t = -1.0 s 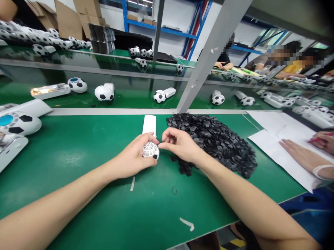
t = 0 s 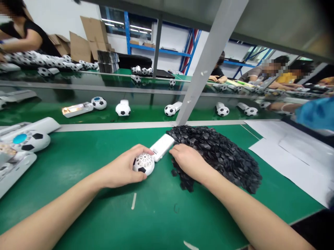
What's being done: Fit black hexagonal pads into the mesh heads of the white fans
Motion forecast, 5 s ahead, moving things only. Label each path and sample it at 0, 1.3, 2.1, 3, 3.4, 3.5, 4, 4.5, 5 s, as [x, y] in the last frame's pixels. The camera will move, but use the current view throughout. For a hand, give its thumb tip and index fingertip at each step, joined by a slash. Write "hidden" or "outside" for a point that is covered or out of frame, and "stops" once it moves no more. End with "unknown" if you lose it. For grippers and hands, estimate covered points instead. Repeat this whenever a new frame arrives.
white soccer-ball fan: [149, 159] [144, 160] [130, 106] [144, 103] stops
white soccer-ball fan: [123, 108] [123, 108] [123, 108] [164, 111] [39, 155] [39, 161] stops
white soccer-ball fan with lit handle: [89, 106] [89, 106] [89, 106] [89, 106] [89, 106] [89, 106] [130, 96] [150, 162] [143, 161]
left hand: [146, 175]/[155, 157] [148, 174]/[152, 156] [130, 113]/[128, 104] [158, 122]/[166, 115] [45, 168]/[67, 154] [76, 140]/[84, 130] [129, 103]/[127, 100] [135, 179]/[138, 154] [144, 167]/[150, 144]
right hand: [175, 154]/[172, 156] [153, 168]/[150, 172] [184, 147]/[185, 148] [186, 157]/[180, 157] [183, 157]/[180, 156] [183, 158]/[179, 156] [185, 156]/[183, 155] [186, 151]/[187, 153] [167, 126]/[166, 127]

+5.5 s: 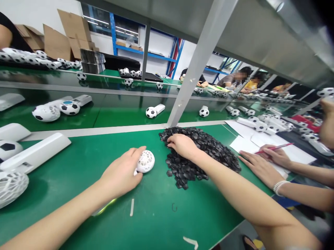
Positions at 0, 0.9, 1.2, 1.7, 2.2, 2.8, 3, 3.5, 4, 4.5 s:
black hexagonal pad: hidden [158, 166] [148, 175] [147, 176] [149, 174] [142, 174] [141, 173] [140, 175] hidden hidden
black hexagonal pad: hidden hidden hidden hidden hidden hidden [163, 160] [152, 177] [149, 180] [139, 180]
left hand: [138, 170]/[146, 148] [138, 172]/[150, 152] [152, 181]/[151, 153] [151, 180]/[150, 153] [154, 177]/[151, 158] [134, 168]/[152, 155] [134, 167]/[153, 154] [152, 184]/[150, 155] [151, 184]/[155, 159] [141, 184]/[154, 159]
right hand: [169, 145]/[168, 145] [163, 168]/[157, 169] [151, 176]/[148, 176] [152, 176]/[151, 177] [153, 172]/[156, 161] [170, 155]/[169, 158] [166, 159]/[163, 161] [159, 173]/[153, 179] [157, 162]/[155, 157] [160, 163]/[157, 165]

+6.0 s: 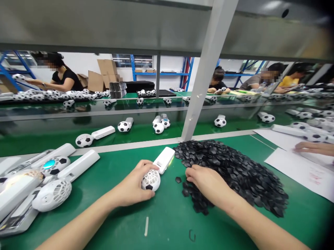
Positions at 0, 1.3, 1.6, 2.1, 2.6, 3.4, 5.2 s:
white soccer-ball fan with lit handle: [154, 175] [155, 177] [154, 177] [152, 177] [157, 174] [170, 117] [135, 133]
black hexagonal pad: hidden [170, 179] [162, 177] [158, 184] hidden hidden hidden
left hand: [151, 194]/[160, 172] [148, 191]/[163, 174] [149, 192]/[163, 174] [158, 187]/[162, 174] [156, 186]/[163, 175] [189, 121]/[187, 113] unknown
right hand: [190, 176]/[190, 182] [172, 181]/[170, 182] [169, 178]/[164, 180] [160, 183]/[161, 184] [159, 183]/[161, 181] [242, 143]/[241, 144] [177, 182]/[177, 178]

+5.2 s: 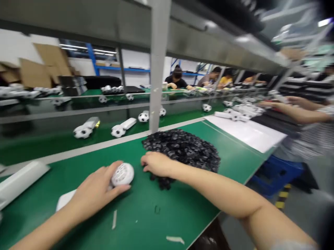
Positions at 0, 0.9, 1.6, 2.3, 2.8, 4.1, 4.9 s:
white soccer-ball fan: hidden [112, 183] [119, 183] [115, 178] [114, 179] [112, 179] [107, 180]
black hexagonal pad: hidden [123, 188] [128, 190] [116, 188] [115, 188] hidden hidden
black hexagonal pad: hidden hidden hidden [139, 168] [133, 173] [124, 189] [115, 192]
right hand: [145, 171]/[144, 168] [126, 188]/[121, 187] [134, 172]/[133, 165] [140, 168]/[139, 171] [137, 173]/[132, 175] [144, 156]/[144, 155] [129, 185]/[128, 186]

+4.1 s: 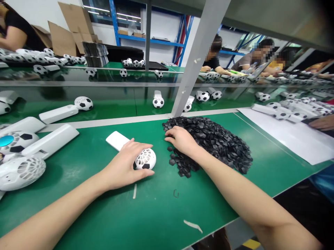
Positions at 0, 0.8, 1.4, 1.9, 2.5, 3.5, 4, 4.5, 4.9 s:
white soccer-ball fan: [31, 162] [31, 162] [31, 162] [31, 162] [31, 162] [31, 162] [71, 163] [93, 163] [107, 166]
white soccer-ball fan: [142, 157] [139, 158] [142, 156] [139, 156] [137, 156] [154, 122] [165, 106] stops
black hexagonal pad: [146, 166] [138, 167] [136, 165] hidden hidden hidden hidden hidden hidden
black hexagonal pad: hidden [151, 165] [149, 164] [136, 165] [135, 165] hidden hidden hidden hidden
left hand: [152, 172]/[153, 147] [151, 175]/[154, 151] [148, 170]/[153, 153] [140, 171]/[148, 149] [148, 168]/[148, 153] [152, 134]/[154, 123] unknown
right hand: [166, 138]/[166, 137] [154, 164]/[153, 166] [168, 150]/[168, 147] [158, 157]/[155, 156] [150, 163]/[147, 167] unknown

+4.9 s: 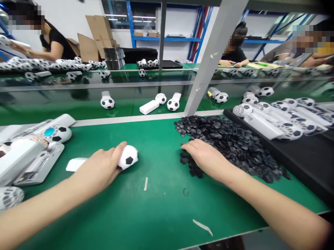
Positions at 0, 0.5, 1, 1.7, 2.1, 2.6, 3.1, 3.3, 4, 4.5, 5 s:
white soccer-ball fan: [121, 158] [152, 161] [160, 153] [160, 154] [157, 155] [156, 155] [157, 155] stops
black hexagonal pad: hidden [172, 152] [163, 162] [163, 162] [158, 161] [154, 162] [153, 163] stops
black hexagonal pad: hidden hidden hidden hidden hidden [176, 153] [167, 165] [166, 163] [166, 162] [165, 162] [163, 164]
left hand: [120, 161]/[126, 145] [159, 170]/[156, 145] [167, 167]/[162, 140] [169, 162]/[165, 146] [154, 160]/[166, 142] [149, 157]/[167, 145] [168, 169]/[166, 142] [169, 168]/[166, 142] [167, 166]/[166, 144] stops
right hand: [189, 151]/[182, 150] [175, 151]/[174, 154] [166, 162]/[166, 163] [165, 160]/[162, 143] [184, 159]/[184, 159] [178, 155]/[173, 154] [172, 162]/[167, 164] [169, 163]/[165, 164] [166, 165]/[169, 155] [164, 165]/[171, 157] [164, 164]/[170, 158]

